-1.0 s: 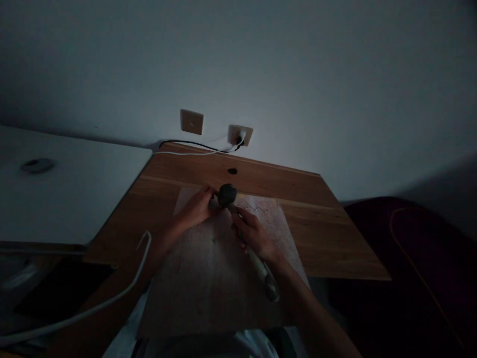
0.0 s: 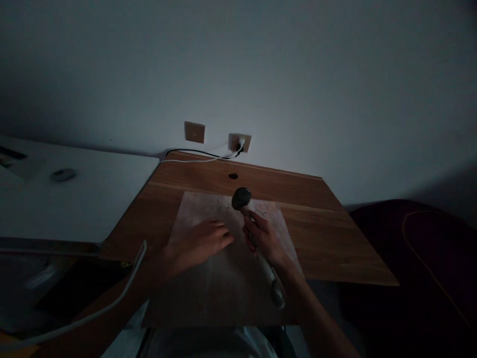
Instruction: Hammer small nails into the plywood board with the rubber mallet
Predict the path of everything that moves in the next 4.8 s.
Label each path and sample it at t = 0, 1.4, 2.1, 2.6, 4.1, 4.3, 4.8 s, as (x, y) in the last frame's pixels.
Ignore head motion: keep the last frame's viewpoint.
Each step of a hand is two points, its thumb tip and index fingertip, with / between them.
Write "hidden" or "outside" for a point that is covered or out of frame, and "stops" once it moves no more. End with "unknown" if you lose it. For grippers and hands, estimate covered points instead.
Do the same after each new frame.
rubber mallet with black head and pale handle: (255, 241) (255, 250) (253, 257) (254, 257) (256, 260) stops
left hand: (223, 242)/(227, 247) (212, 207)/(214, 207) (213, 209)/(215, 204) (213, 208)/(215, 204) (208, 230)/(215, 232) (198, 210)/(206, 206) (198, 209)/(207, 206)
right hand: (241, 217)/(242, 223) (240, 225)/(238, 231) (237, 231)/(231, 232) (236, 231)/(232, 235) (239, 233)/(235, 233) stops

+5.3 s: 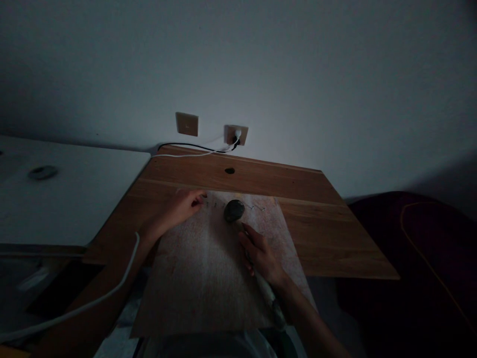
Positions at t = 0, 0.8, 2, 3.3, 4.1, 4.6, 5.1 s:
rubber mallet with black head and pale handle: (254, 261) (254, 261) (253, 258) (350, 229) stops
plywood board: (224, 255) (224, 255) (224, 255) (224, 255) (244, 240) (320, 228) (342, 232)
left hand: (200, 204)/(208, 199) (200, 203)/(202, 203) (199, 204)/(198, 204) (190, 199)/(194, 187) (181, 186)/(178, 183) (186, 189)/(183, 186) (197, 197)/(197, 195)
right hand: (236, 231)/(231, 230) (236, 231)/(232, 233) (233, 231)/(230, 231) (243, 259)/(241, 239) (249, 303)/(251, 262) (335, 274)/(326, 248) (295, 237)/(285, 240)

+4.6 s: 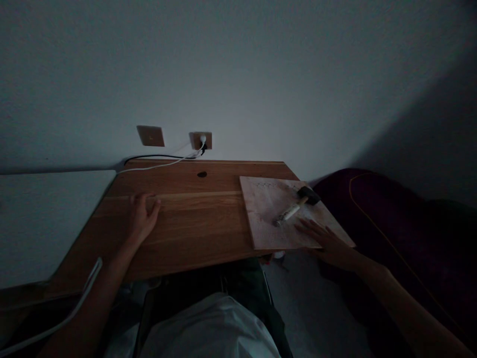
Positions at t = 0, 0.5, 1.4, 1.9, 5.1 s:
left hand: (158, 200)/(155, 198) (171, 206)/(171, 204) (195, 204)/(196, 199) (195, 205)/(197, 199) unknown
right hand: (302, 246)/(293, 227) (260, 221)/(254, 226) (206, 222)/(205, 211) (206, 223)/(205, 213) unknown

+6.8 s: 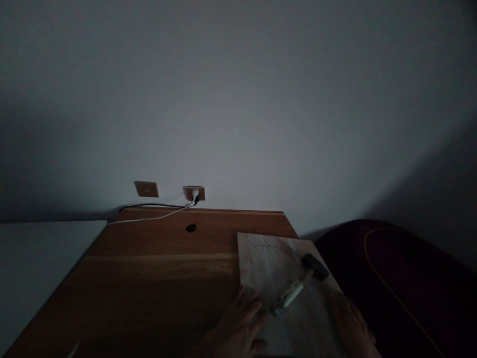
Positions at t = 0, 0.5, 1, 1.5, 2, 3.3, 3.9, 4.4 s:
rubber mallet with black head and pale handle: (299, 285) (299, 285) (299, 285) (195, 293) (200, 303) stops
plywood board: (288, 290) (264, 292) (194, 296) (191, 298) stops
left hand: (265, 350)/(270, 314) (232, 338)/(239, 313) (148, 304)/(157, 292) (163, 287)/(167, 271) (160, 260)/(167, 250) (173, 257)/(181, 248) (171, 252)/(175, 255) (180, 254)/(178, 254)
right hand: (336, 303)/(333, 282) (317, 315)/(303, 299) (258, 293)/(247, 284) (224, 273)/(222, 260) (231, 287)/(230, 268) (214, 251)/(214, 251) (210, 255)/(213, 247) (205, 252)/(208, 251)

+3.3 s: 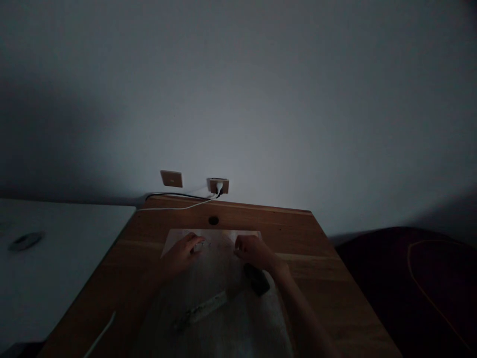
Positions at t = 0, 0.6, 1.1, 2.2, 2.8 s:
left hand: (197, 249)/(203, 241) (194, 244)/(198, 246) (204, 247)/(202, 247) (202, 239)/(203, 242) (206, 244)/(210, 246)
right hand: (238, 248)/(237, 248) (232, 250)/(235, 243) (229, 247)/(230, 246) (217, 244)/(221, 242) (226, 247)/(225, 244)

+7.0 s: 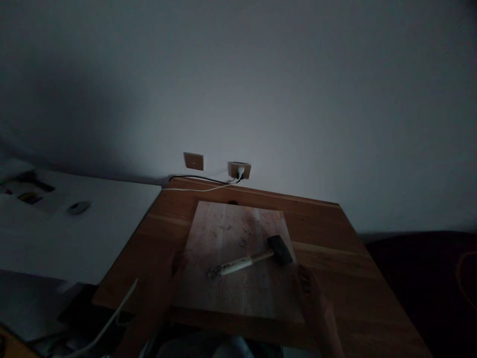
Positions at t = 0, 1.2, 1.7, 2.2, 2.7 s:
rubber mallet with black head and pale handle: (250, 261) (250, 261) (251, 264) (254, 272) (255, 265)
right hand: (295, 278)/(293, 271) (258, 280)/(262, 273) (274, 268)/(274, 273) (284, 277)/(283, 283) (280, 276)/(280, 284)

